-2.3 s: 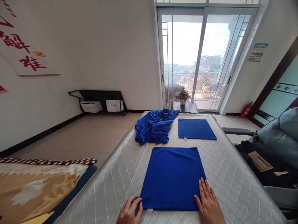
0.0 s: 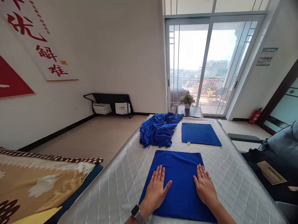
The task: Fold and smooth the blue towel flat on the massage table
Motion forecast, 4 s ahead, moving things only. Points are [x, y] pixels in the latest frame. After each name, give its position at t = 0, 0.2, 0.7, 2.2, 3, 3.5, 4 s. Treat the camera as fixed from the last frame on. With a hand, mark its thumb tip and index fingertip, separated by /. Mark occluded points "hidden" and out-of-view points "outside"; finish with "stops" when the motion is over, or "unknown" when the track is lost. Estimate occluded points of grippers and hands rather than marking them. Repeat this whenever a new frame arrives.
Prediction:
left hand: [170, 183]/[165, 168] [159, 185]/[152, 171] [158, 185]/[152, 170] [164, 156]/[160, 149] [183, 160]/[180, 152] [165, 157]/[161, 150] [160, 154]/[158, 148]
right hand: [195, 177]/[198, 167] [195, 178]/[198, 167] [193, 162]/[196, 155] [194, 162]/[196, 154] [194, 162]/[198, 154] [194, 162]/[198, 154] [197, 161]/[199, 154]

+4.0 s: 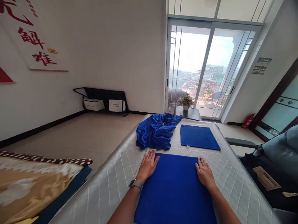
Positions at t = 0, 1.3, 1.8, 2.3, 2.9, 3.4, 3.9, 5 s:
left hand: [158, 158]/[156, 152] [157, 155]/[159, 153] [167, 164]/[165, 156] [181, 162]/[175, 156] [186, 164]/[181, 156] [165, 161]/[160, 153] stops

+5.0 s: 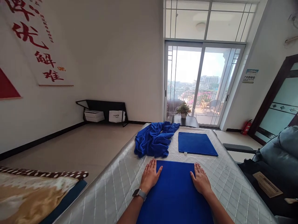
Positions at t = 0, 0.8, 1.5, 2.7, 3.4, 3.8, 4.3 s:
right hand: [191, 173]/[195, 165] [191, 173]/[195, 165] [191, 173]/[195, 164] [192, 172]/[197, 164] [195, 178]/[195, 167] [192, 173]/[197, 165] [192, 172]/[197, 164]

